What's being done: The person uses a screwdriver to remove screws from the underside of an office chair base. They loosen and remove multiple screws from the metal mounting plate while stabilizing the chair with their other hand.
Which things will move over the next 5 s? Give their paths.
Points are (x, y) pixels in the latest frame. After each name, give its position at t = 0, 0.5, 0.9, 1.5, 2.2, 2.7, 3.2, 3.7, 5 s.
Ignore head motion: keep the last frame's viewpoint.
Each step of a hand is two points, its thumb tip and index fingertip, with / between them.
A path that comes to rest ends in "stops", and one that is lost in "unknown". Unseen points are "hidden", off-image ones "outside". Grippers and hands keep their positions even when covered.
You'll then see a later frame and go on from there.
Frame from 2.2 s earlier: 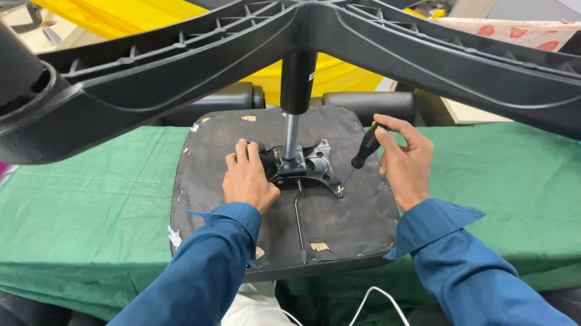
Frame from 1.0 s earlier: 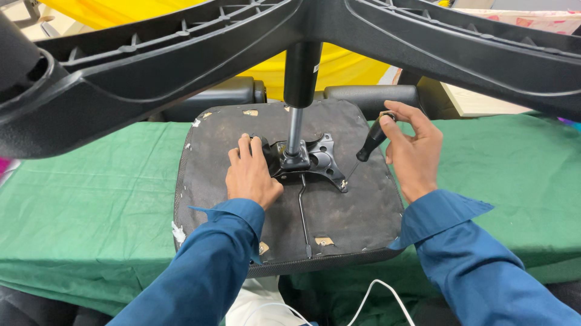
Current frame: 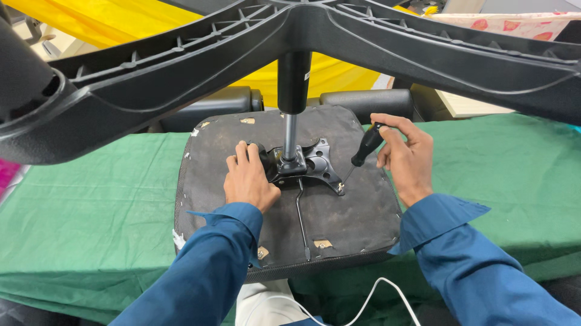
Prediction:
black-handled screwdriver: (360, 156) (361, 150) (361, 148) (357, 151) (368, 158) (378, 155) (362, 168) (367, 159) (367, 159)
right hand: (379, 129)/(373, 119) (369, 126)/(369, 118) (371, 124)/(370, 118) (373, 131)/(371, 114) (384, 137)/(388, 119) (387, 162)/(396, 156) (361, 183)/(373, 178) (336, 185)/(343, 183) (338, 191)/(346, 190)

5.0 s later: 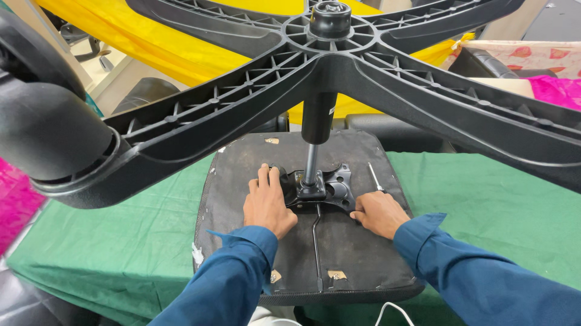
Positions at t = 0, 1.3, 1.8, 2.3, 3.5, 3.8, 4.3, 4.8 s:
black-handled screwdriver: (379, 187) (379, 187) (379, 187) (379, 187) (355, 190) (306, 205) (288, 210) (266, 202)
silver screw: hidden (370, 189) (430, 196) (434, 229) (433, 233) stops
left hand: (283, 213)/(273, 170) (284, 214)/(274, 174) (284, 212)/(275, 174) (283, 211)/(274, 176) (264, 231)/(252, 211) (264, 231)/(252, 213) (263, 236)/(253, 213) (262, 239)/(256, 215)
right hand: (353, 217)/(361, 216) (369, 192)/(370, 189) (431, 204)/(431, 198) (429, 241)/(431, 232) (371, 171)/(390, 161) (303, 193)/(315, 173) (285, 202)/(285, 171) (270, 192)/(275, 161)

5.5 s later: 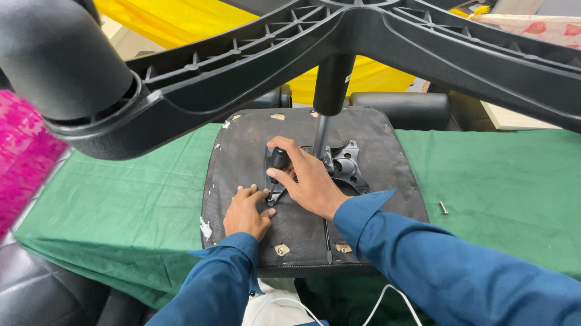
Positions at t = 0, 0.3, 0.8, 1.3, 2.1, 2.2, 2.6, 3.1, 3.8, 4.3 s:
right hand: (271, 173)/(273, 142) (267, 159)/(266, 143) (275, 153)/(272, 135) (277, 152)/(274, 138) (272, 148)/(270, 134) (274, 148)/(269, 136) (270, 152)/(269, 134) (268, 149)/(267, 137) (279, 148)/(275, 144) (278, 148)/(273, 141)

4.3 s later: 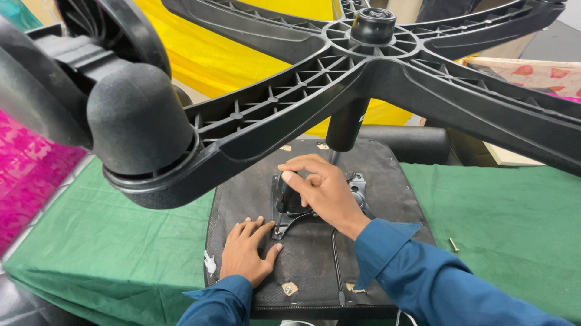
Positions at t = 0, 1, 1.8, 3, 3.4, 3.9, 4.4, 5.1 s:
right hand: (287, 180)/(281, 172) (284, 181)/(277, 173) (290, 175)/(282, 166) (275, 176)/(271, 165) (282, 177)/(279, 166) (282, 178)/(277, 168) (274, 183)/(272, 169) (290, 174)/(280, 163)

